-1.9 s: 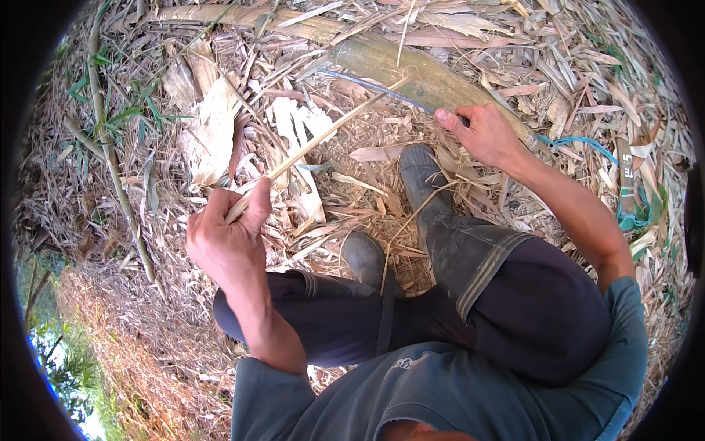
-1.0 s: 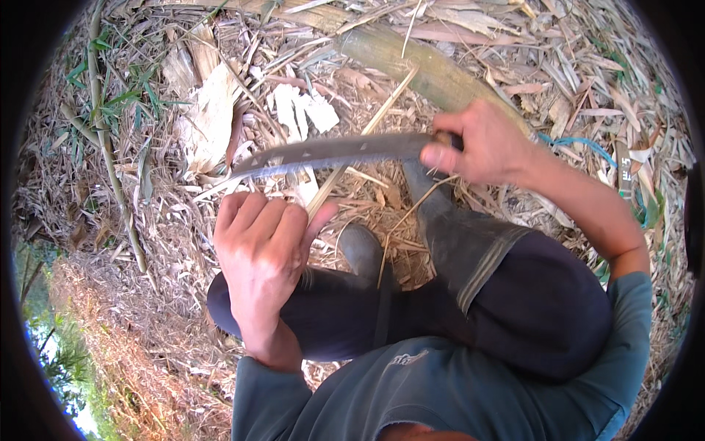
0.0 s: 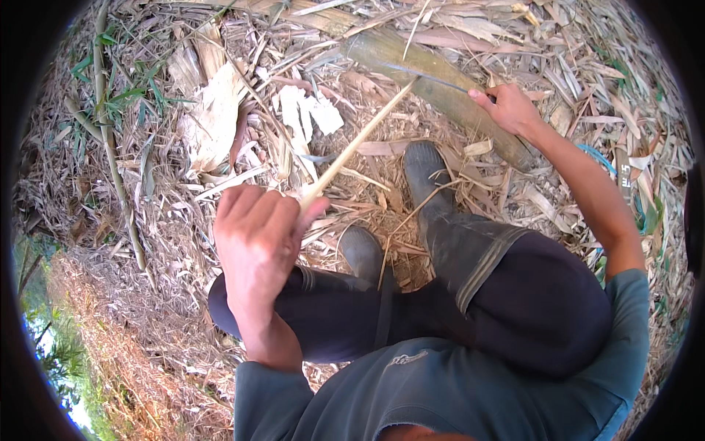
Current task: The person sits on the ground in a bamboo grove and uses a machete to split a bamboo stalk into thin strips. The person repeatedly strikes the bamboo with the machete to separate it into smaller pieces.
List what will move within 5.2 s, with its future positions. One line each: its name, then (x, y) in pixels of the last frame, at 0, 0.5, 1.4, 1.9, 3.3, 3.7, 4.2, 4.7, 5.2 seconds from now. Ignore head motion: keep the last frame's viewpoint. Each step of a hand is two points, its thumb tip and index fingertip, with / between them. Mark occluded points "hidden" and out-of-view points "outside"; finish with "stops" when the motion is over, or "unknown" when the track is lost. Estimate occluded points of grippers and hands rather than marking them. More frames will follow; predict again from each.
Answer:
machete with wooden handle: (434, 80) (429, 79) (451, 71) (365, 174) (392, 123) (417, 100) (435, 102) (435, 96) (439, 97)
thin bamboo strip: (350, 150) (372, 152) (359, 142) (390, 144) (378, 157) (383, 155) (382, 164) (379, 154) (367, 167)
left hand: (321, 205)/(288, 228) (343, 208)/(310, 231) (323, 188)/(292, 214) (357, 197)/(333, 242) (357, 197)/(329, 237) (354, 203)/(323, 243) (352, 216)/(319, 256) (345, 206)/(310, 240) (340, 214)/(303, 243)
right hand: (469, 92)/(493, 107) (463, 93)/(489, 112) (482, 87)/(501, 107) (444, 183)/(470, 167) (453, 122)/(479, 131) (464, 109)/(489, 122) (474, 118)/(494, 132) (467, 122)/(487, 136) (472, 114)/(491, 133)

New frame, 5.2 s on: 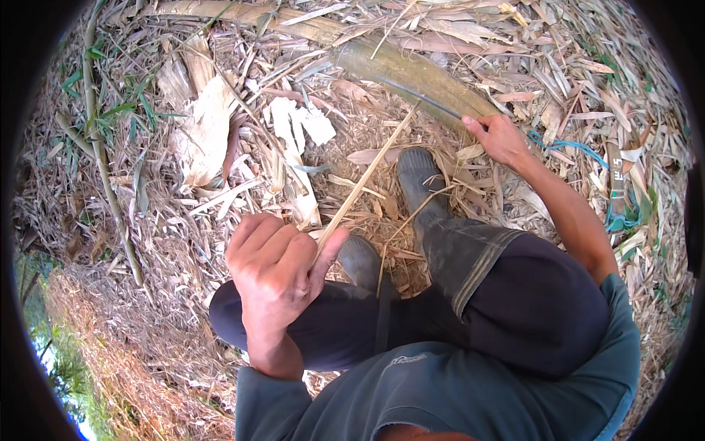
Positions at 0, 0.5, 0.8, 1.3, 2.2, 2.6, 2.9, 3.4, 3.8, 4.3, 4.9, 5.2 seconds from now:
machete with wooden handle: (430, 103) (434, 95) (445, 76) (406, 114) (435, 87) (454, 83) (454, 85) (434, 96) (409, 103) (446, 95) (445, 98) (451, 89)
thin bamboo strip: (362, 182) (364, 155) (371, 152) (381, 167) (380, 165) (378, 161) (357, 158) (354, 173) (350, 168) (342, 155) (344, 89) (217, 116)
left hand: (337, 230)/(303, 261) (329, 209)/(295, 239) (337, 207)/(305, 235) (352, 221)/(325, 250) (353, 213)/(325, 241) (347, 215)/(319, 242) (320, 211)/(300, 228) (309, 213)/(300, 237) (305, 201)/(299, 229) (290, 177)/(295, 180) (159, 116)/(257, 112) (95, 142)/(154, 145)
right hand: (463, 119)/(483, 136) (458, 113)/(476, 127) (465, 105)/(482, 123) (454, 134)/(474, 140) (463, 105)/(483, 117) (477, 104)/(496, 122) (479, 99)/(494, 131) (462, 120)/(477, 140) (449, 127)/(470, 140) (462, 121)/(476, 130) (458, 123)/(465, 130) (467, 111)/(466, 123)

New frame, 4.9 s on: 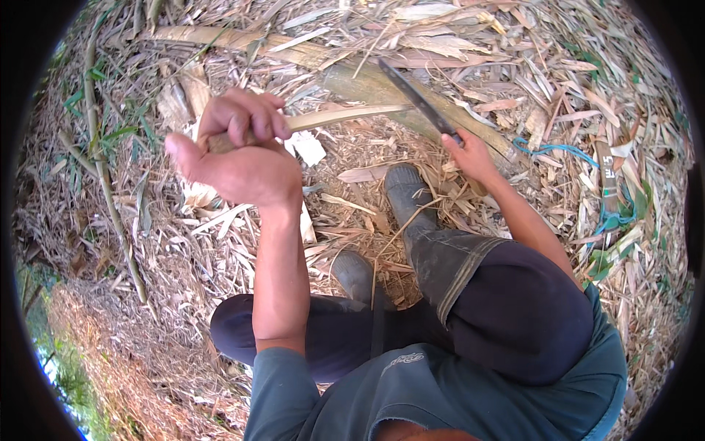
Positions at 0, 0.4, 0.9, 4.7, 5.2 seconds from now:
machete with wooden handle: (430, 112) (436, 103) (444, 98) (440, 114) (440, 114)
thin bamboo strip: (314, 119) (208, 148) hidden hidden (152, 268)
left hand: (160, 149)/(242, 143) (106, 169)/(157, 173) (169, 179)/(215, 193) unknown
right hand: (443, 136)/(452, 142) (451, 124)/(452, 135) (464, 132)/(488, 121) unknown

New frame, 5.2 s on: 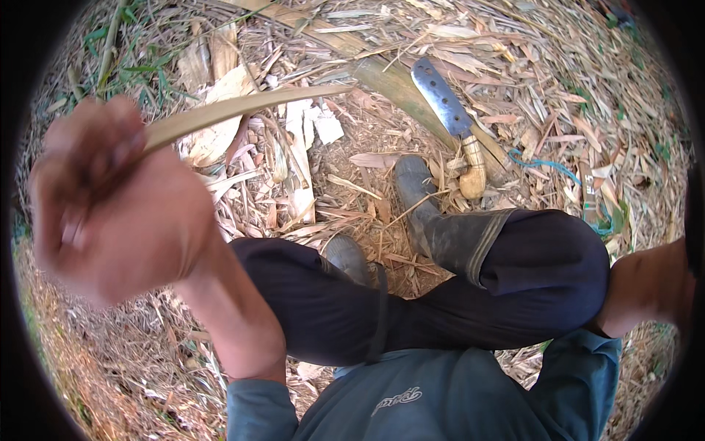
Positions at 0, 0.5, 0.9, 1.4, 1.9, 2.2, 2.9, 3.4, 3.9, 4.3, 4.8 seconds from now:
machete with wooden handle: (452, 115) (452, 115) (452, 115) (443, 119) (442, 112) (425, 112) (420, 114) (423, 111) (420, 119) (442, 87) (442, 94)
thin bamboo strip: (215, 112) (371, 67) (373, 43) (370, 57) (444, 44) (453, 38) (451, 38) (444, 40) (452, 51) (436, 48) (431, 49)
left hand: (54, 179)/(86, 215) (331, 9)/(341, 23) outside/(325, 10) (307, 42)/(288, 34) (414, 41)/(405, 26) (427, 36)/(419, 17) (427, 37)/(425, 18) (431, 42)/(423, 24) (434, 63)/(430, 44) (414, 58)/(408, 43) (410, 52)/(401, 43)

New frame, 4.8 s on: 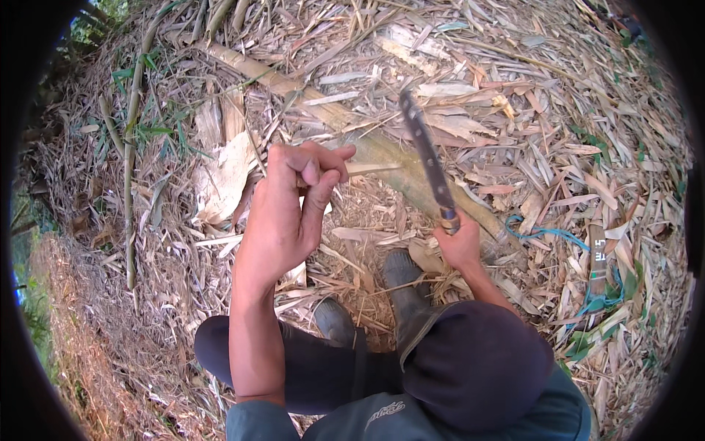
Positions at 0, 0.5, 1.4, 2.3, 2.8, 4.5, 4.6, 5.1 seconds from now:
machete with wooden handle: (433, 169) (429, 189) (346, 217) (372, 190) (371, 194) (404, 185) (399, 189) (366, 201)
thin bamboo strip: (352, 169) (349, 172) (343, 217) (338, 218) (333, 223) (326, 216) (327, 219) (337, 206)
left hand: (333, 173)/(310, 175) (328, 171)/(312, 162) (295, 261)/(287, 261) (288, 264)/(282, 266) (284, 268)/(281, 267) (276, 257)/(268, 260) (276, 260)/(269, 263) (280, 255)/(273, 255)
right hand: (436, 228)/(441, 220) (434, 237)/(441, 229) (406, 251)/(408, 234) (415, 225)/(418, 216) (417, 233)/(420, 218) (429, 226)/(435, 212) (430, 229)/(436, 216) (417, 234)/(421, 221)

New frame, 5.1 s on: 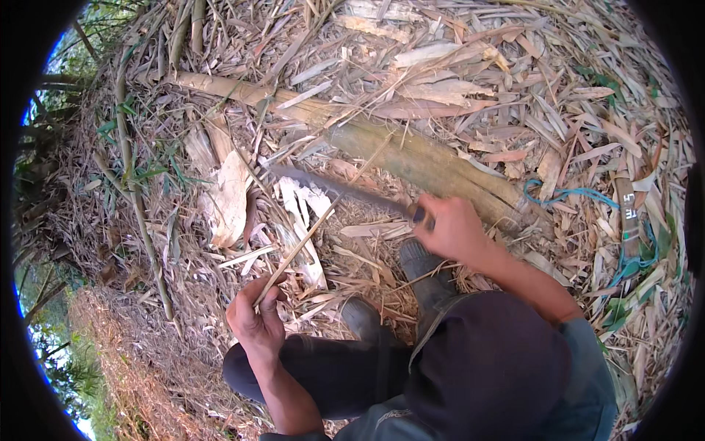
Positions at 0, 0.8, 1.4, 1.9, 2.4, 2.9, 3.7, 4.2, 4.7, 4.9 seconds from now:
machete with wooden handle: (363, 196) (416, 164) (420, 161) (319, 257) (352, 220) (365, 215) (401, 192) (406, 192) (421, 176) (427, 173)
thin bamboo strip: (322, 218) (301, 218) (326, 227) (370, 226) (366, 252) (367, 258) (377, 272) (354, 261) (360, 260) (346, 247)
left hand: (272, 284)/(267, 284) (246, 275)/(249, 275) (281, 302)/(274, 298) (301, 310)/(304, 304) (337, 338)/(334, 336) (356, 337)/(342, 309) (368, 339)/(352, 316) (329, 321)/(321, 304) (325, 316)/(318, 296) (300, 305)/(302, 291)
right hand: (425, 222)/(427, 206) (443, 204)/(452, 192) (444, 202)/(451, 192) (399, 260)/(401, 237) (418, 246)/(426, 226) (429, 250)/(435, 230) (450, 231)/(458, 221) (448, 226)/(457, 218) (450, 215)/(460, 206) (446, 215)/(457, 203)

